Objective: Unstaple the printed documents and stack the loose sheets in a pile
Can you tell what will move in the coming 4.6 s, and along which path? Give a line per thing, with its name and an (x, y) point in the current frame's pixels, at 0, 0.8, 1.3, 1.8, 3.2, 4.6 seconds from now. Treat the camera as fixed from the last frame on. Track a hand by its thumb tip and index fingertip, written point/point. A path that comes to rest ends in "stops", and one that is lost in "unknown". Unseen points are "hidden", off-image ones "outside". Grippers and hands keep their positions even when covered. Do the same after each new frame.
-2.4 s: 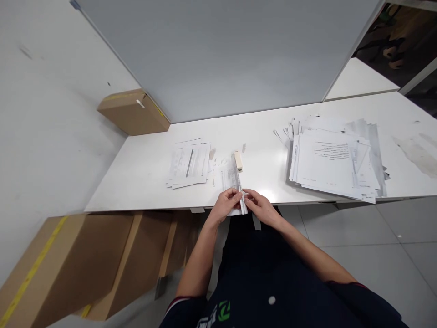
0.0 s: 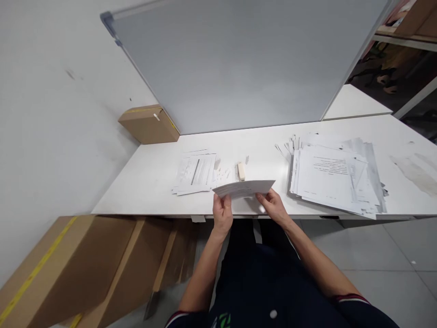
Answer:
printed sheets with text paragraphs: (244, 189) (245, 195) (244, 201) (254, 197) (268, 207) (327, 177)
left hand: (229, 196)/(228, 187) (231, 200)/(218, 185) (230, 205)/(235, 199) (227, 191)/(227, 189) (233, 185)/(238, 174) (204, 188)/(206, 187)
right hand: (259, 194)/(255, 188) (286, 190)/(273, 193) (280, 198)/(270, 199) (274, 202)/(275, 208) (283, 209)/(278, 209) (260, 209)/(257, 206)

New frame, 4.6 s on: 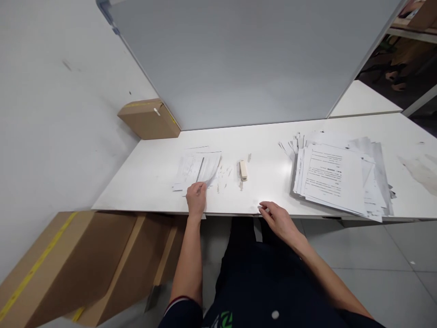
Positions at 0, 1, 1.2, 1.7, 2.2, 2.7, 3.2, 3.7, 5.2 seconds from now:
printed sheets with bold title: (203, 170) (219, 178) (218, 179) (221, 184) (233, 181) (237, 184) (226, 198) (250, 199) (253, 186)
left hand: (205, 186)/(207, 185) (223, 196)/(225, 198) (216, 193)/(218, 194) (224, 204)/(226, 204) (241, 199)/(239, 194) (240, 195)/(240, 195) (197, 205)/(205, 196) (231, 200)/(229, 203) (240, 196)/(237, 187)
right hand: (262, 209)/(259, 205) (232, 188)/(233, 193) (227, 197)/(229, 193) (236, 187)/(234, 195) (246, 205)/(240, 193) (244, 203)/(241, 193) (260, 197)/(255, 196) (261, 200)/(258, 196) (269, 192)/(264, 185)

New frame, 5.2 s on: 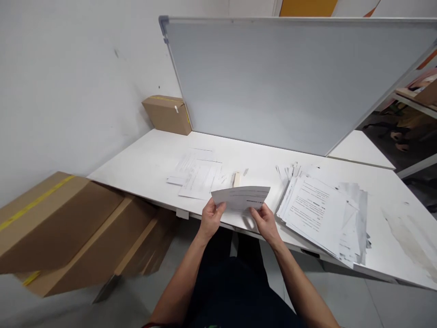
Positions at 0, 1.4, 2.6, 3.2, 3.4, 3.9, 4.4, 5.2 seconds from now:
printed sheets with bold title: (240, 198) (251, 218) hidden (315, 211) stops
printed sheets with dense text: (201, 179) (201, 179) (201, 179) (201, 179) (200, 178) (211, 190) (224, 206) (220, 210)
left hand: (225, 204)/(225, 195) (229, 204)/(228, 191) (219, 208)/(223, 199) (199, 193)/(197, 188) (187, 190)/(178, 191) (192, 200)/(189, 200) (213, 213)/(213, 209) (227, 219)/(226, 219)
right hand: (253, 207)/(251, 201) (261, 220)/(257, 218) unknown

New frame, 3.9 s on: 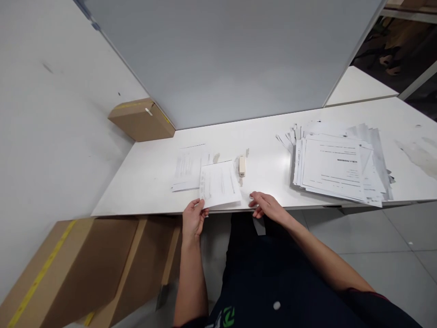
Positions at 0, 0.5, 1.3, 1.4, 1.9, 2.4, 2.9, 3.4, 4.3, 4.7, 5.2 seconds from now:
printed sheets with dense text: (220, 184) (239, 195) (237, 200) (237, 200) (239, 204) (241, 202) (238, 198) (237, 200) (243, 209) (229, 193) (236, 183)
left hand: (205, 200)/(201, 200) (230, 205)/(228, 200) (247, 205)/(245, 205) (245, 205)/(244, 205) (244, 205)/(242, 207) (247, 207)/(245, 208) (251, 218)/(249, 209) (245, 216)/(246, 219) (221, 222)/(220, 224) (211, 208)/(209, 201) (216, 191)/(216, 184)
right hand: (253, 194)/(249, 200) (247, 208)/(244, 203) (247, 221)/(246, 203) (250, 214)/(248, 203) (248, 216)/(244, 207) (252, 214)/(244, 209) (252, 211)/(247, 214) (251, 216)/(243, 211) (255, 210)/(248, 205) (253, 207)/(244, 200) (254, 187)/(249, 180)

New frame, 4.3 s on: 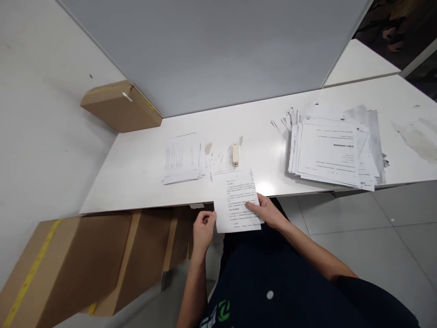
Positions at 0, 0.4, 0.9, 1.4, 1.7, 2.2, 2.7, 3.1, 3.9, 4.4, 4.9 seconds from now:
printed sheets with dense text: (236, 200) (221, 184) (229, 172) (228, 172) (229, 174) (234, 184) (234, 184) (254, 195) (258, 187) (261, 191) hidden
left hand: (215, 214)/(214, 216) (203, 201)/(201, 194) (207, 184)/(207, 176) (206, 182)/(209, 175) (208, 183)/(209, 175) (229, 192)/(226, 180) (226, 188)/(228, 185) (215, 176)/(215, 172) (228, 170)/(234, 159) (226, 173)/(234, 162) (191, 173)/(188, 166)
right hand: (249, 200)/(243, 195) (247, 198)/(238, 191) (248, 178)/(242, 171) (246, 177)/(238, 169) (246, 177)/(239, 171) (267, 180)/(255, 180) (267, 181)/(256, 180) (265, 193)/(260, 193) (267, 191)/(262, 186) (271, 193)/(265, 188) unknown

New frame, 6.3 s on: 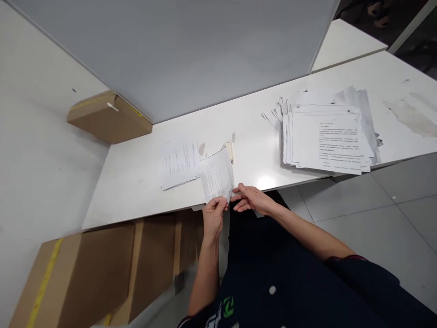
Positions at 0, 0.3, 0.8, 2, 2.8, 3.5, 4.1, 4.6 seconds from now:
printed sheets with faint forms: (217, 176) (219, 178) (219, 179) (212, 169) (222, 188) (214, 160) (220, 165) (217, 160)
left hand: (225, 199)/(226, 200) (223, 198)/(225, 201) (206, 204)/(205, 207) (215, 195)/(216, 196) (217, 205)/(213, 207) (198, 175)/(200, 170) (211, 177)/(211, 173) (211, 176)/(213, 173)
right hand: (240, 183)/(233, 191) (237, 181)/(232, 193) (237, 192)/(239, 193) (231, 188)/(236, 196) unknown

